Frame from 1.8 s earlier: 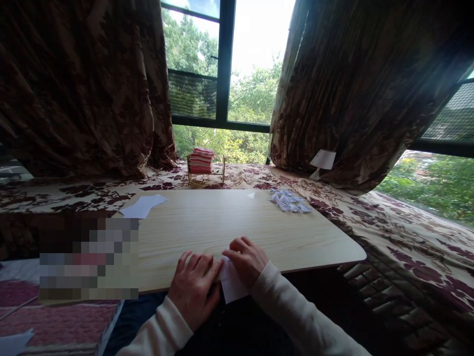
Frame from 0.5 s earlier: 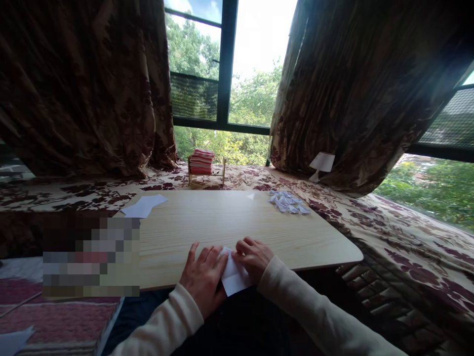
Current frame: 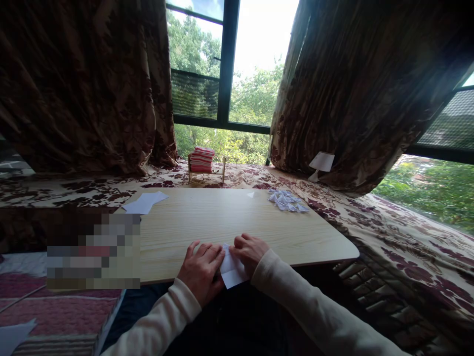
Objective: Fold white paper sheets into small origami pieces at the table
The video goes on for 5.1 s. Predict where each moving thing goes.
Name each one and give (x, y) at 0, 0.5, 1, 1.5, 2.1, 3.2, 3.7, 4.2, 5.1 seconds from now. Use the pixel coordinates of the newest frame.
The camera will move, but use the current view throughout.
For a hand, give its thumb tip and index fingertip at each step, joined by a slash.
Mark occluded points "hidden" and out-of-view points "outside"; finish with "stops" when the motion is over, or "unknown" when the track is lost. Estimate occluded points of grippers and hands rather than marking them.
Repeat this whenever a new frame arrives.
white paper sheet: (233, 268) (228, 271) (229, 272) (229, 266) (229, 267) (226, 269) (228, 263) (227, 252) (232, 246)
left hand: (225, 273)/(229, 254) (226, 274)/(229, 252) (224, 274)/(228, 251) (227, 277)/(228, 253) (224, 274)/(229, 252) (218, 245)/(221, 240) (224, 242)/(224, 250) (219, 237)/(217, 245) (228, 230)/(230, 232)
right hand: (236, 255)/(232, 253) (224, 252)/(226, 253) (227, 248)/(226, 248) (247, 246)/(238, 246) (239, 259)/(228, 251) (236, 249)/(232, 245) (228, 237)/(229, 245) (233, 231)/(232, 242) (234, 231)/(231, 233)

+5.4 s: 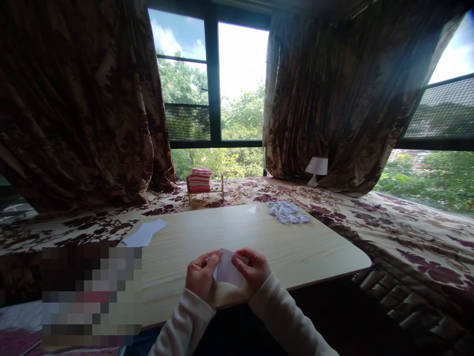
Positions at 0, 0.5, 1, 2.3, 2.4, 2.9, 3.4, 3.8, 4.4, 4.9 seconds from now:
white paper sheet: (229, 270) (227, 270) (224, 271) (221, 270) (220, 269) (219, 270) (217, 269) (222, 270) stops
left hand: (220, 253)/(223, 251) (224, 255)/(229, 263) (224, 256)/(228, 260) (221, 256)/(225, 263) (220, 257)/(226, 264) (219, 257)/(227, 256) (217, 254)/(224, 257) (219, 254)/(223, 254) (217, 254)/(222, 255) (224, 257)/(221, 269)
right hand: (233, 258)/(233, 258) (235, 263)/(227, 257) (236, 269)/(223, 260) (232, 268)/(220, 266) (233, 267)/(221, 265) (229, 273)/(217, 272) (226, 272)/(218, 274) (232, 265)/(224, 262) (229, 263)/(235, 278) (230, 263)/(235, 279)

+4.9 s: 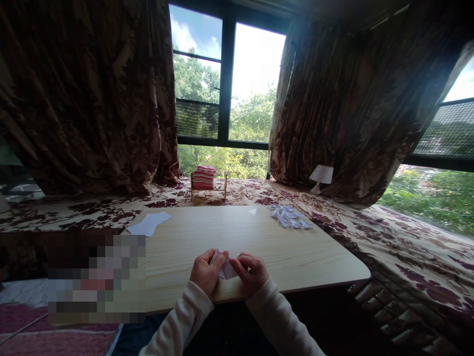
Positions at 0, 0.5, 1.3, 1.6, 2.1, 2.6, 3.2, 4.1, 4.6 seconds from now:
white paper sheet: (226, 266) (226, 261) (240, 262) (241, 257) (245, 264) (236, 262) (240, 260) (235, 264) (238, 265)
left hand: (227, 253)/(224, 264) (220, 248)/(220, 257) (232, 257)/(233, 269) (232, 256)/(233, 262) (238, 263)/(238, 273) (229, 265)/(228, 271) (238, 251)/(239, 260) (235, 250)/(238, 254) (236, 257)/(238, 253)
right hand: (233, 260)/(237, 275) (238, 256)/(240, 271) (245, 248)/(246, 257) (238, 256)/(238, 254) (240, 254)/(240, 257) (260, 238)/(253, 240) (242, 250)/(239, 252) (244, 261)/(236, 258) (243, 254)/(236, 256)

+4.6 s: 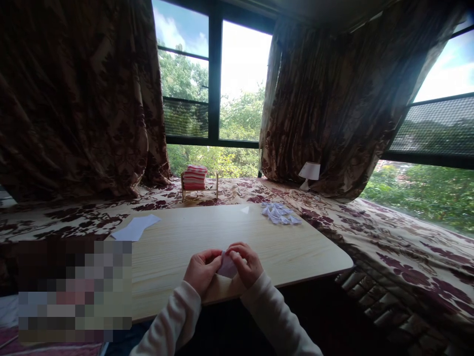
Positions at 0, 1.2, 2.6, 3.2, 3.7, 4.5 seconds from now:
left hand: (225, 257)/(227, 253) (228, 260)/(229, 263) (218, 251)/(219, 250) (228, 261)/(229, 265) (228, 262)/(226, 274) (221, 255)/(225, 260)
right hand: (232, 254)/(226, 256) (232, 249)/(230, 258) (233, 244)/(228, 256) (229, 253)/(229, 255) (229, 251)/(225, 254) (232, 249)/(227, 246)

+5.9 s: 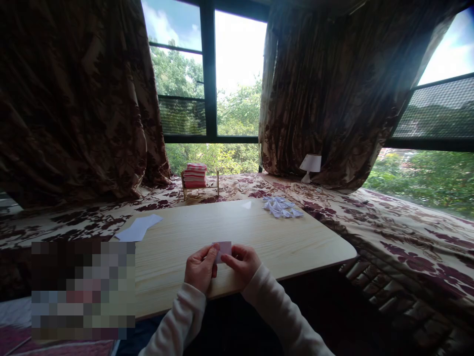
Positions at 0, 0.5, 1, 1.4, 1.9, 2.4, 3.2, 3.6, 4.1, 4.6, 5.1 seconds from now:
white paper sheet: (223, 251) (225, 249) (225, 248) (222, 243) (227, 251) (227, 255) (229, 261) (223, 250) (226, 252) stops
left hand: (219, 246)/(223, 252) (225, 251)/(223, 264) (224, 251)/(220, 268) (219, 247)/(219, 264) (228, 255)/(228, 261) (223, 252)/(222, 268) (227, 252)/(226, 263) (216, 246)/(218, 256) (224, 253)/(225, 250) (222, 253)/(218, 236) (223, 255)/(218, 235)
right hand: (223, 254)/(223, 259) (228, 249)/(230, 255) (234, 240)/(235, 256) (224, 254)/(223, 266) (229, 246)/(228, 252) (231, 243)/(234, 258) (229, 243)/(232, 255) (230, 242)/(229, 252) (228, 254)/(223, 240) (226, 253)/(223, 242) (227, 250)/(225, 243)

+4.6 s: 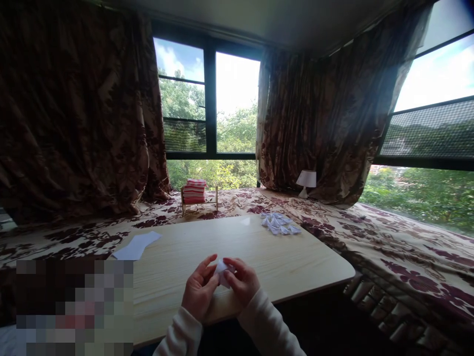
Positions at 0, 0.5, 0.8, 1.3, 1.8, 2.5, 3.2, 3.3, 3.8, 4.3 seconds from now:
white paper sheet: (222, 271) (223, 273) (225, 274) (219, 272) (209, 267) (221, 261) (228, 283) (231, 285) (225, 287) (222, 291)
left hand: (221, 272)/(218, 254) (223, 275)/(217, 253) (221, 270)/(220, 265) (216, 265)/(219, 272) (208, 263)/(209, 264) (219, 274)/(211, 249) (226, 285)/(234, 263) (228, 282)/(234, 264) (220, 267)/(224, 272) (214, 264)/(219, 274)
right hand: (226, 272)/(222, 260) (227, 269)/(225, 261) (228, 268)/(225, 262) (228, 267)/(225, 271) (217, 284)/(217, 277) (239, 267)/(241, 266) (243, 272)/(240, 269) (242, 271)/(239, 268) (231, 270)/(231, 253) (226, 275)/(223, 276)

